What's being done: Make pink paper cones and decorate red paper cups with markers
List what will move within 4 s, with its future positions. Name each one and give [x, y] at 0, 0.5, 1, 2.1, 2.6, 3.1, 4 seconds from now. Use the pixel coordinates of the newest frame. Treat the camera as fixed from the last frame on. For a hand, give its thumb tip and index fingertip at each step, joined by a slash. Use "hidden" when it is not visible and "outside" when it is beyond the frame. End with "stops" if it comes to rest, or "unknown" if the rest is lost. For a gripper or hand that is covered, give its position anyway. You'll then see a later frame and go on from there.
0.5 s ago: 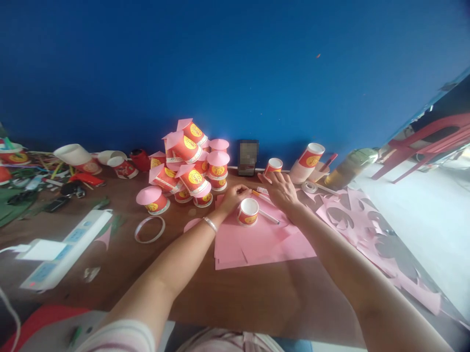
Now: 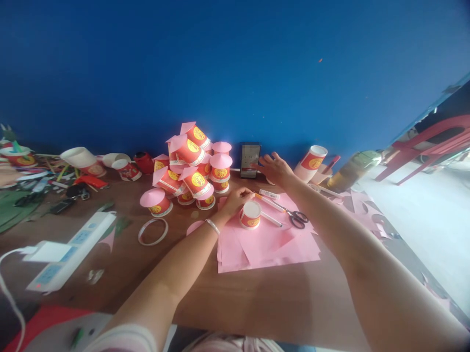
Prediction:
pink paper cone: [194, 228] [194, 228] [194, 228] [201, 238] [199, 241] [244, 238] [264, 198]
left hand: [256, 194]/[253, 197] [254, 194]/[253, 196] [251, 191]/[252, 191] [202, 246]/[204, 222] [205, 241]/[201, 233] [261, 233]/[253, 212] [264, 196]/[260, 198]
right hand: [264, 169]/[251, 167] [272, 177]/[263, 169] [269, 215]/[264, 212] [273, 216]/[267, 211] [275, 215]/[268, 210] [259, 234]/[256, 223] [270, 198]/[267, 206]

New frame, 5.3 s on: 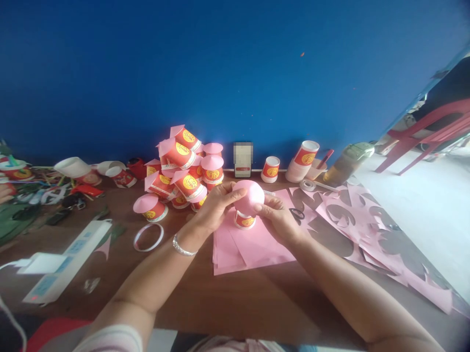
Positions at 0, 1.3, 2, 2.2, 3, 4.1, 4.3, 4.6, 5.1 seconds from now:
pink paper cone: [248, 197] [245, 201] [252, 200] [253, 201] [251, 203] [245, 206] [246, 202] [250, 202] [246, 207]
left hand: [247, 189]/[243, 197] [249, 194]/[256, 195] [252, 201]/[250, 202] [246, 189]/[242, 203] [248, 192]/[242, 200] [250, 198]/[252, 201] [246, 195]/[239, 200] [243, 198]/[235, 202] [240, 201]/[231, 207]
right hand: [253, 205]/[249, 206] [251, 206]/[251, 209] [263, 191]/[258, 203] [262, 192]/[264, 205] [262, 190]/[262, 206] [256, 199]/[258, 209] [259, 198]/[259, 209] [261, 197]/[263, 207] [255, 201]/[263, 212]

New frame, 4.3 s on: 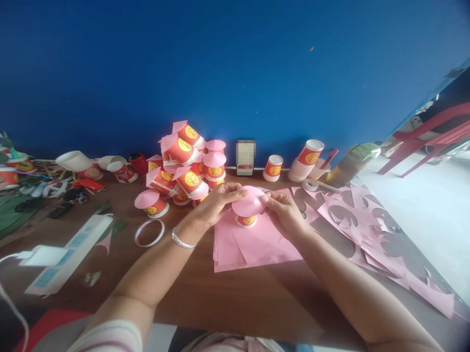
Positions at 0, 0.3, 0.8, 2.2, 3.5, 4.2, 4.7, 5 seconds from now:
pink paper cone: [249, 200] [253, 201] [248, 205] [247, 206] [246, 207] stops
left hand: [250, 193]/[242, 198] [246, 196]/[237, 200] [242, 200]/[233, 205] [242, 204]/[239, 206] [237, 193]/[236, 195] [242, 193]/[234, 205] [244, 197]/[238, 205] [244, 198]/[239, 204]
right hand: [262, 196]/[262, 208] [264, 196]/[266, 206] [258, 200]/[266, 211] [255, 208]/[261, 215] [255, 208]/[255, 193] [248, 212]/[244, 198] stops

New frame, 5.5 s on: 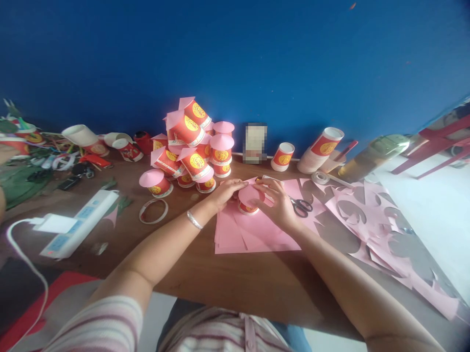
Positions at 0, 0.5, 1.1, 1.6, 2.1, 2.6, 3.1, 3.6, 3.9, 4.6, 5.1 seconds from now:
left hand: [251, 183]/[242, 190] [255, 183]/[248, 188] [248, 179]/[247, 183] [249, 194]/[257, 182] [249, 194]/[259, 180] [251, 194]/[257, 180] [251, 195]/[258, 181] [246, 185]/[249, 180] [245, 184]/[249, 181] [249, 192]/[252, 182] [251, 198]/[251, 179]
right hand: [251, 199]/[250, 187] [250, 199]/[250, 187] [252, 199]/[251, 185] [252, 200]/[249, 185] [252, 199]/[250, 185] [255, 198]/[253, 184] [259, 195]/[255, 183] [260, 187]/[257, 179] [261, 188]/[258, 179] [260, 192]/[259, 178] [255, 196]/[252, 182]

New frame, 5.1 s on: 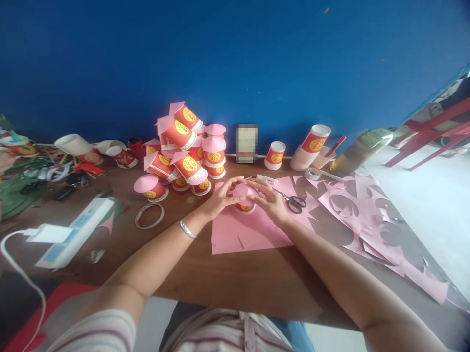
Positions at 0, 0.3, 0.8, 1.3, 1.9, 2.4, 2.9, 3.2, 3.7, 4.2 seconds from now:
left hand: [245, 197]/[244, 179] [245, 198]/[245, 181] [246, 213]/[251, 185] [255, 215]/[252, 192] [248, 206]/[245, 178] [256, 219]/[251, 181] [250, 202]/[251, 181] [250, 201]/[250, 186] stops
right hand: [248, 195]/[244, 182] [247, 196]/[244, 183] [238, 198]/[237, 183] [238, 203]/[236, 184] [257, 193]/[254, 173] [248, 204]/[247, 181] [256, 198]/[251, 179] [250, 201]/[245, 187] stops

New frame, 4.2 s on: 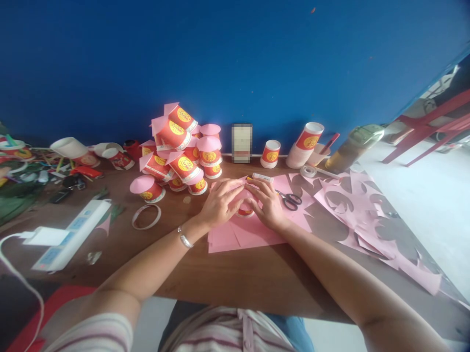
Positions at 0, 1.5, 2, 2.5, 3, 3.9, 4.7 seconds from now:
left hand: [243, 199]/[248, 185] [242, 200]/[250, 185] [242, 200]/[246, 183] [240, 200]/[243, 186] [246, 214]/[241, 184] [249, 211]/[242, 189] [250, 215]/[244, 192]
right hand: [246, 199]/[241, 186] [247, 199]/[244, 185] [248, 202]/[243, 183] [245, 201]/[241, 186] [245, 198]/[251, 172] [249, 194]/[258, 170] [248, 195]/[254, 172]

